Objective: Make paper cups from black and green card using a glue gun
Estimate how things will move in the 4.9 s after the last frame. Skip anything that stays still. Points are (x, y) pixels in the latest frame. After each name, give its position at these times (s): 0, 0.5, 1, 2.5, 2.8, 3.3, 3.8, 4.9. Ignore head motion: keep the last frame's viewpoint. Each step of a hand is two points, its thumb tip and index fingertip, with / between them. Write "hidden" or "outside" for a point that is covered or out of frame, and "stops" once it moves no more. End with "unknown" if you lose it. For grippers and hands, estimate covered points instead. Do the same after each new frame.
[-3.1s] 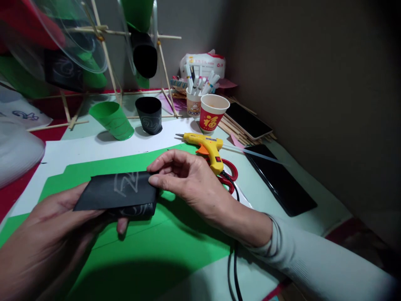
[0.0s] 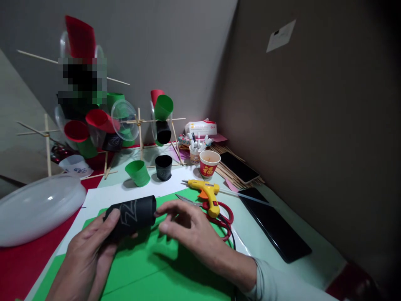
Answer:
black card tube with white markings: (132, 216) (133, 215) (131, 208) (136, 205) (137, 202) (138, 205) (142, 212) (129, 243)
left hand: (126, 210)/(125, 204) (117, 207)/(127, 196) (118, 205)/(125, 198) (134, 217)/(133, 206) (137, 218)/(135, 205) (133, 227)/(133, 205) (139, 229)/(134, 217) (105, 207)/(136, 190)
right hand: (156, 224)/(158, 214) (186, 189)/(187, 203) (175, 197)/(191, 216) (190, 183)/(195, 209) (211, 166)/(206, 172) (186, 189)/(197, 214) (172, 200)/(175, 210) (181, 195)/(187, 210)

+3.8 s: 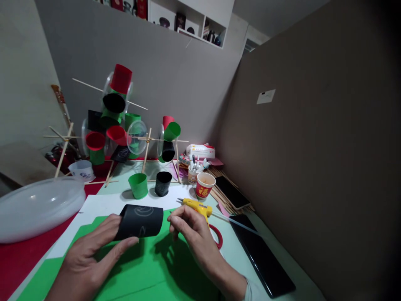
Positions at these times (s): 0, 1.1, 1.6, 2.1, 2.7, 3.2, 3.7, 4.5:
black card tube with white markings: (140, 222) (124, 251) (116, 281) (108, 271) (111, 225) (130, 215) (135, 215) (143, 220)
left hand: (135, 238)/(132, 226) (112, 212)/(137, 200) (139, 270)/(155, 239) (139, 226)/(141, 226) (107, 200)/(112, 195) (116, 211)/(122, 197) (119, 216)/(123, 198) (124, 232)/(118, 207)
right hand: (170, 214)/(171, 224) (178, 211)/(181, 226) (186, 201)/(186, 212) (192, 197)/(193, 206) (204, 187)/(202, 195) (160, 242)/(145, 253) (159, 244)/(160, 257) (165, 234)/(163, 223)

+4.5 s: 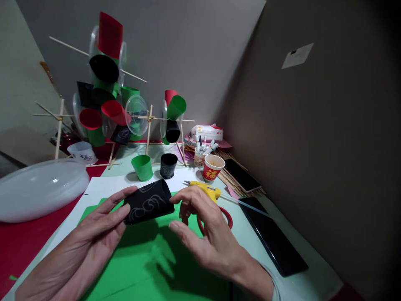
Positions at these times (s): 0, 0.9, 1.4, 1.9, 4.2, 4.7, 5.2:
black card tube with white markings: (148, 202) (155, 209) (162, 207) (162, 208) hidden (139, 206) (143, 212)
right hand: (174, 219)/(171, 207) (172, 210)/(176, 215) (175, 202)/(183, 210) (175, 202)/(182, 208) (184, 196)/(189, 221) (176, 201)/(171, 207) (184, 198)/(192, 223)

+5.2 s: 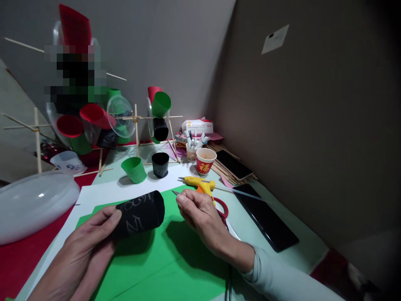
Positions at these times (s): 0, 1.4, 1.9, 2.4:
black card tube with white markings: (138, 214) (139, 215) (132, 207) (131, 205)
left hand: (126, 218)/(120, 207) (132, 218)/(120, 216) (127, 209)/(120, 205) (119, 204)/(121, 200)
right hand: (176, 195)/(186, 218) (177, 195)/(174, 201) (172, 200)/(172, 203) (161, 208)/(172, 194)

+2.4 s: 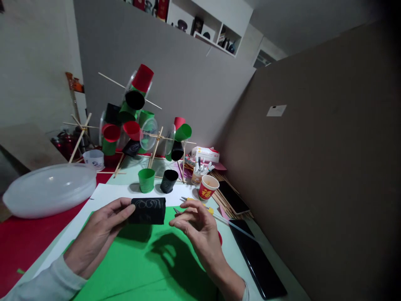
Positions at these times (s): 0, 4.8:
black card tube with white markings: (147, 211) (158, 233)
left hand: (142, 207)/(137, 204) (152, 237)/(149, 228)
right hand: (173, 219)/(182, 209) (173, 230)/(171, 232)

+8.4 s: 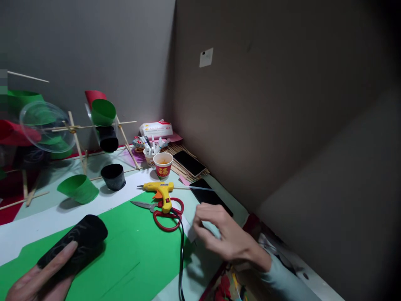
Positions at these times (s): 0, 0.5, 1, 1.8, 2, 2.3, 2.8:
black card tube with white markings: hidden hidden hidden (21, 249) (23, 242) (36, 247) (51, 251)
red-handled scissors: (160, 210) (160, 210) (159, 208) (139, 206) (132, 202) (131, 220) (124, 234)
right hand: (193, 227)/(204, 241) (168, 204)/(170, 205) (172, 215)/(163, 211) (142, 219)/(145, 199) (120, 237)/(126, 199) (111, 268)/(126, 226) (114, 280)/(122, 239)

